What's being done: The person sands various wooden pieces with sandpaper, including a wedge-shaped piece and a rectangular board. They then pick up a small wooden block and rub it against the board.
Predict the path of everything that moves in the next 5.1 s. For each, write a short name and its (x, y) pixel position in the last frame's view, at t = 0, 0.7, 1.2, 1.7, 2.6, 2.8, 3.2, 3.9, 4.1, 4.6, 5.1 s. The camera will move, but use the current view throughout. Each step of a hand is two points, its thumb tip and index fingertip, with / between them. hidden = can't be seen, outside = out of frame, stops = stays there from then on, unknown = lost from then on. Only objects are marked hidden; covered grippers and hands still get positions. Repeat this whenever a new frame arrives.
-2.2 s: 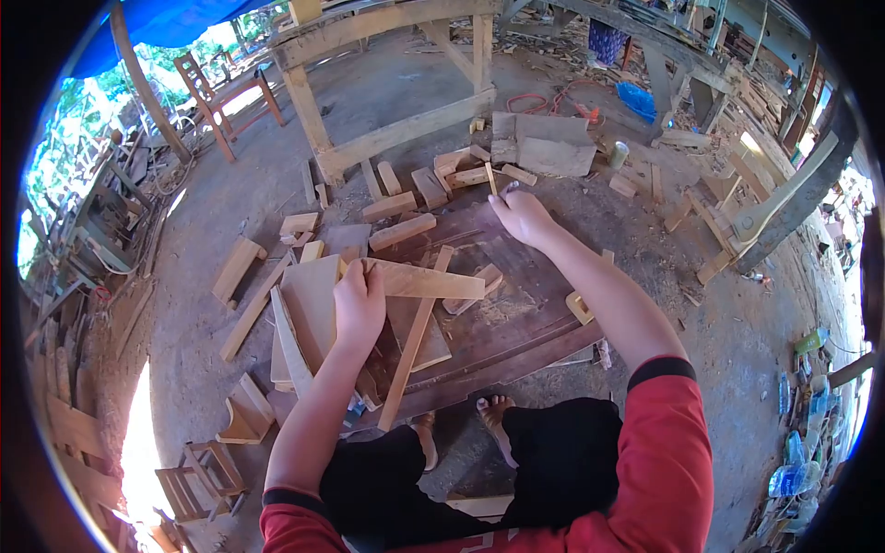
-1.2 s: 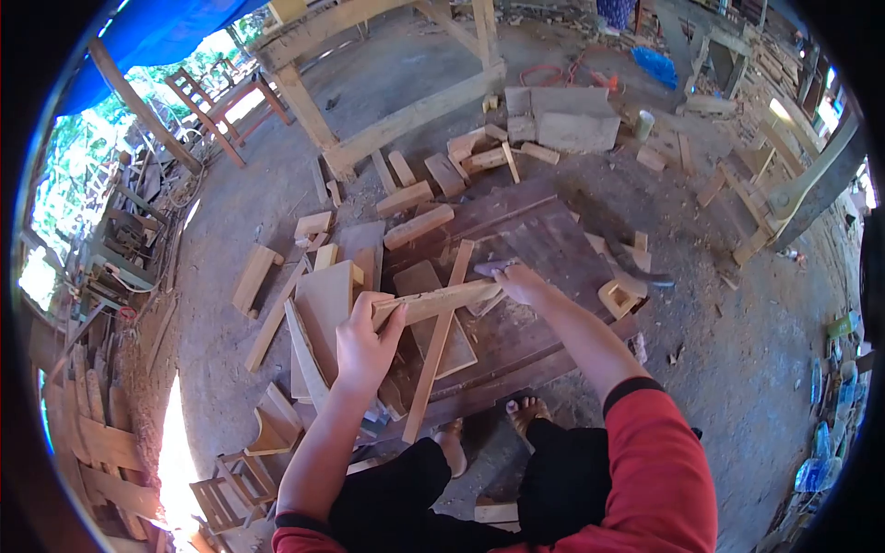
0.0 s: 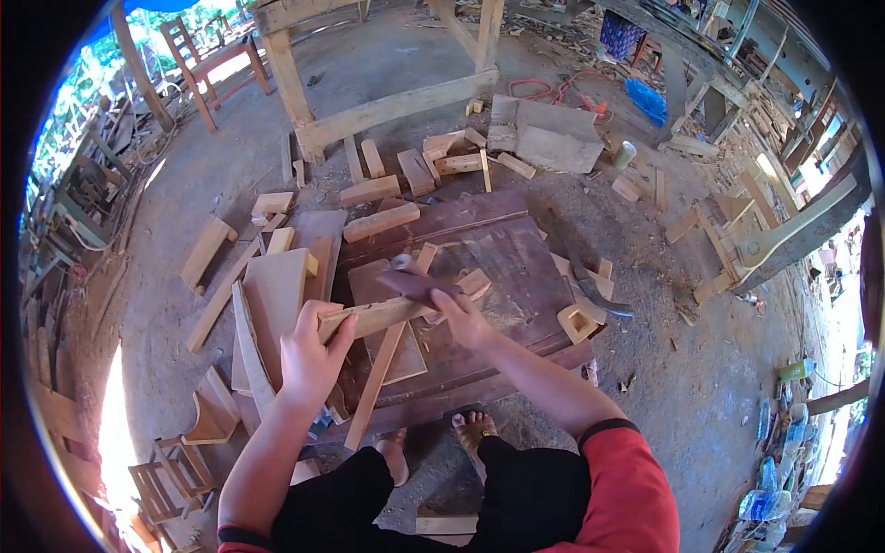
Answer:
tan wedge-shaped wooden piece: (384, 314) (373, 321) (356, 318) (382, 310) (376, 318) (396, 330) (390, 321) (372, 327) (368, 335) (413, 314) (389, 333)
dark sandpaper roll: (419, 286) (401, 298) (380, 293) (451, 278) (397, 287) (449, 295) (454, 292) (384, 297) (397, 311) (382, 327) (391, 300)
left hand: (350, 319)/(335, 311) (357, 329)/(340, 319) (362, 325)/(344, 318) (358, 320)/(341, 311) (365, 327)/(348, 326) (371, 351)/(356, 343) (372, 338)/(350, 322) (362, 338)/(346, 336) (355, 345)/(340, 345) (363, 352)/(347, 353) (368, 353)/(355, 352)
right hand: (440, 288)/(421, 287) (418, 320)/(405, 308) (399, 314)/(392, 306) (457, 289)/(464, 304) (418, 307)/(416, 307) (457, 308)/(462, 320) (457, 304)/(468, 322) (405, 300)/(404, 302) (420, 315)/(414, 327) (402, 346)/(393, 338) (412, 305)/(415, 322)

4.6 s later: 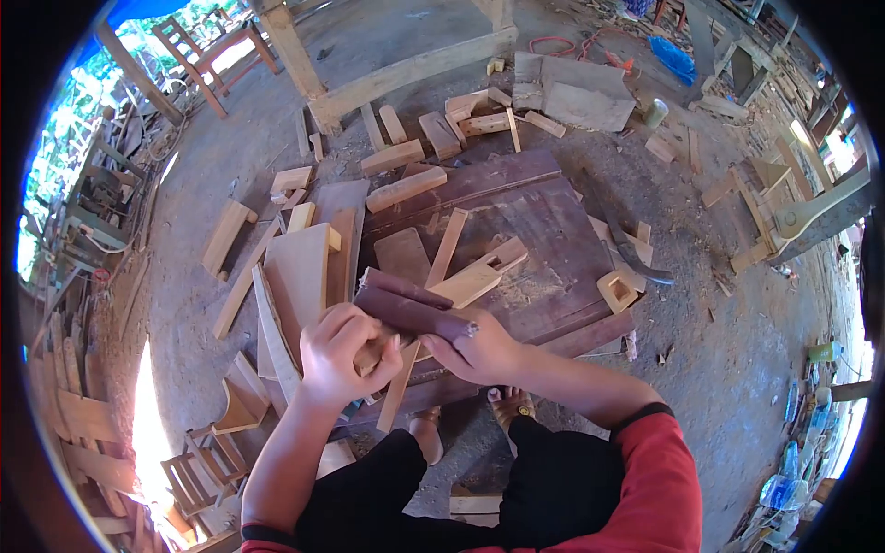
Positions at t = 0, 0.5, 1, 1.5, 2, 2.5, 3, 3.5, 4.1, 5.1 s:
tan wedge-shaped wooden piece: (445, 293) (419, 317) (432, 312) (425, 308) (408, 304) (400, 300) (413, 306) (411, 308) (404, 309) (393, 331)
dark sandpaper roll: (411, 308) (420, 275) (492, 263) (513, 275) (539, 279) (534, 275) (483, 258) (508, 260) (507, 257) (435, 303)
left hand: (390, 340)/(372, 342) (395, 341)/(381, 341) (390, 337)/(379, 339) (376, 330)/(358, 295) (346, 300)/(297, 274) (346, 305)/(314, 256) (385, 331)/(375, 310) (376, 335)/(368, 318) (369, 335)/(357, 323) (397, 343)/(378, 334)
right hand: (434, 329)/(424, 319) (443, 280)/(447, 297) (488, 274)/(499, 294) (512, 288)/(519, 303) (543, 283)/(546, 291) (541, 272)/(545, 281) (479, 266)/(464, 254) (500, 274)/(508, 280) (503, 271)/(509, 280) (456, 326)/(440, 306)

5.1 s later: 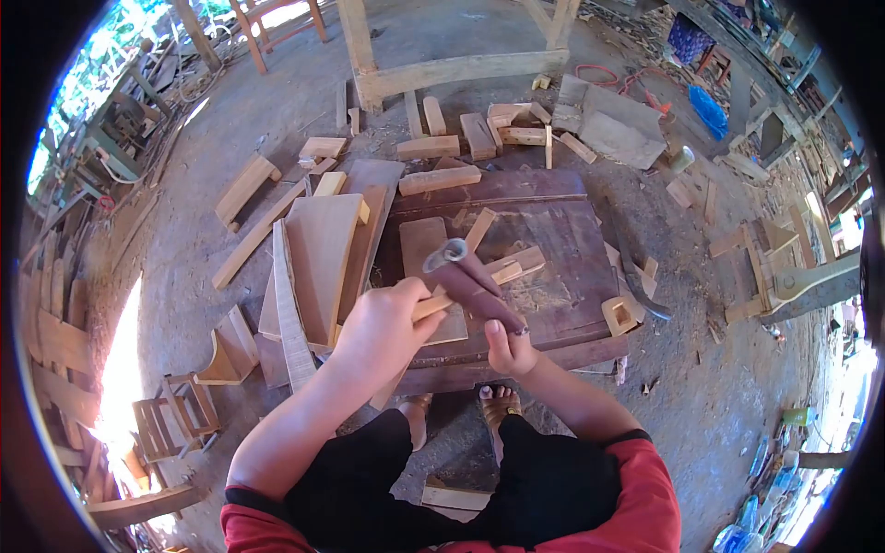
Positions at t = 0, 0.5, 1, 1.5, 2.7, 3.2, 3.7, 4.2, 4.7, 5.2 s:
tan wedge-shaped wooden piece: (436, 303) (436, 291) (474, 292) (479, 287) (469, 290) (469, 294) (439, 298) (429, 305) (437, 291) (358, 329)
dark sandpaper roll: (473, 286) (451, 259) (486, 249) (532, 275) (517, 259) (505, 264) (481, 271) (471, 275) (547, 275) (576, 317)
left hand: (438, 314)/(420, 303) (435, 302)/(416, 292) (447, 308)/(430, 297) (433, 297)/(411, 288) (442, 297)/(419, 287) (438, 302)/(419, 291) (438, 309)/(415, 299) (441, 309)/(418, 299) (419, 293)/(398, 283) (301, 312)/(309, 309)
right hand: (489, 311)/(476, 290) (474, 284)/(465, 275) (501, 265)/(493, 256) (542, 277)/(538, 287) (517, 274)/(522, 288) (512, 287)/(510, 282) (489, 297)/(482, 288) (480, 303)/(470, 293) (555, 278)/(558, 284) (593, 320)/(586, 327)

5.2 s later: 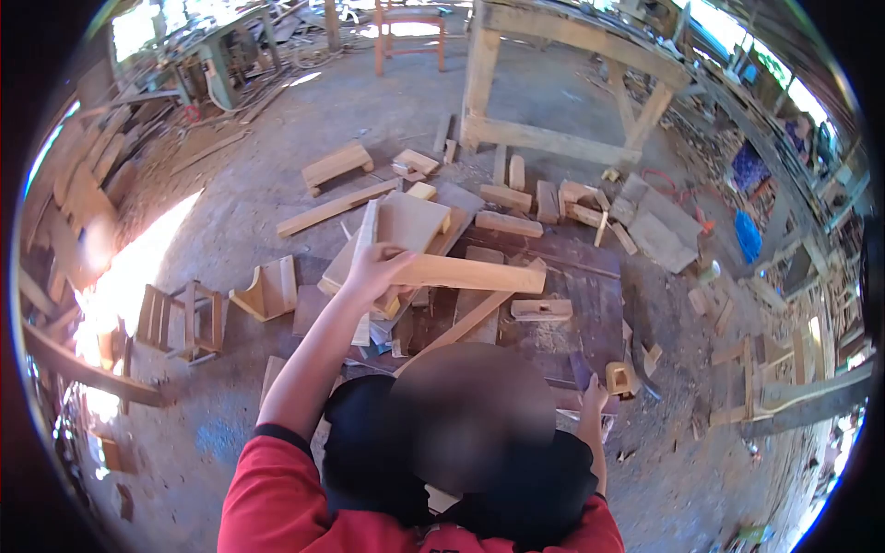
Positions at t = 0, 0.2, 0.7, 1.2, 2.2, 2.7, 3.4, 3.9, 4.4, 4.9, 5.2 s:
tan wedge-shaped wooden piece: (463, 274) (386, 260) (278, 350) (280, 344) stops
pale tapered wooden piece: (366, 238) (366, 238) (366, 238) (366, 238) (275, 290) (316, 327) (327, 326) stops
rectangular wooden board: (408, 232) (408, 232) (408, 232) (408, 232) (408, 232) (408, 232) (391, 251) (390, 253) (420, 261) (480, 290) (484, 296)
long thin wooden strip: (472, 318) (472, 318) (472, 318) (472, 318) (472, 318) (472, 318) (472, 318) (470, 320) (515, 303) (538, 339) (540, 340)
short wooden hand plane: (541, 310) (541, 310) (541, 310) (541, 310) (541, 310) (541, 310) (541, 310) (541, 310) (541, 310) (560, 297) (558, 297)
left hand: (411, 255)/(411, 259) (299, 301)/(314, 301) (265, 398)/(273, 395) (282, 383)/(271, 387) (283, 340)/(289, 342) (319, 369)/(325, 372) (337, 270)/(322, 273) (358, 253)/(342, 264) (387, 257)/(381, 265) (446, 294)/(446, 302) (452, 299)/(451, 308)
right hand: (597, 372)/(589, 378) (598, 382)/(596, 392) (596, 383)/(616, 377) (585, 385)/(607, 373) (570, 405)/(584, 385) unknown

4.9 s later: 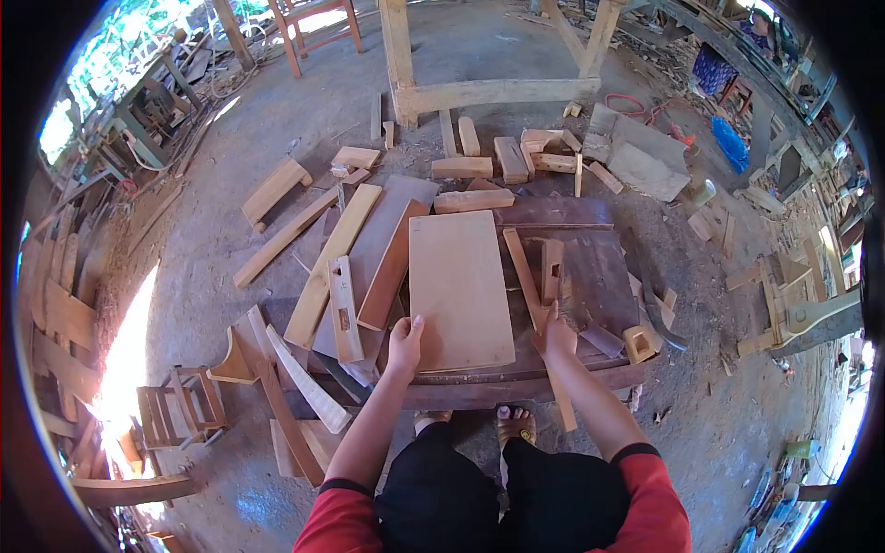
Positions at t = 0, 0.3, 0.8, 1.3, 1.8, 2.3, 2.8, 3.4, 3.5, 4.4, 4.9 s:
small hollow wooden block: (640, 343) (640, 343) (640, 343) (640, 343) (640, 343) (634, 359) (629, 303) (498, 338) (500, 329) (478, 355) (454, 204)
left hand: (419, 316)/(422, 323) (428, 319)/(431, 328) (429, 321)/(433, 330) (429, 317)/(430, 331) (429, 314)/(433, 323) (388, 332)/(371, 319) (495, 376)/(480, 315) (520, 372)/(474, 327) (524, 358)/(477, 318) (495, 378)/(454, 353) (468, 223)/(445, 208)
right hand: (539, 336)/(560, 302) (557, 331)/(564, 301) (556, 335)/(561, 300) (552, 342)/(563, 302) (614, 326)/(631, 306) (632, 369)/(646, 348) (629, 338)/(654, 300) (500, 326)/(517, 310) (502, 315)/(515, 308) (480, 338)/(491, 333) (456, 200)/(467, 198)

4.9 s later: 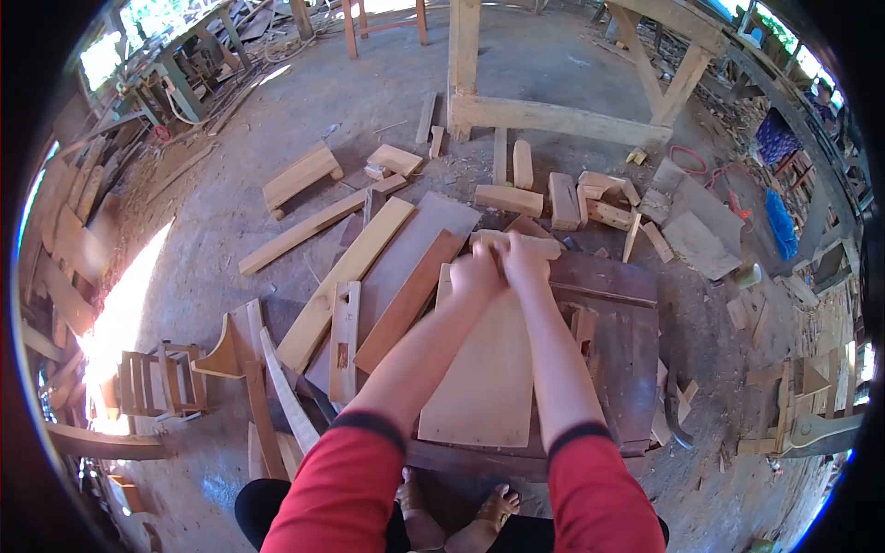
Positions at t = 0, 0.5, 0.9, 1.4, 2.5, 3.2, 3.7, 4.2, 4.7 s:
small hollow wooden block: (494, 252) (462, 441) (472, 270) (440, 402) (458, 450) (476, 346) (483, 265) (482, 447) (504, 263)
left hand: (505, 284)/(483, 258) (474, 471)/(435, 436) (475, 297)/(448, 278) (457, 438)/(413, 403) (474, 482)/(436, 446) (487, 378)/(451, 338) (490, 285)/(462, 256) (491, 481)/(456, 441) (516, 296)/(484, 271)
right hand: (497, 250)/(510, 248) (465, 427)/(483, 417) (471, 262)/(485, 259) (441, 386)/(458, 381) (461, 437)/(477, 427) (477, 329)/(495, 325) (485, 250)/(497, 247) (491, 434)/(503, 420) (515, 253)/(528, 252)

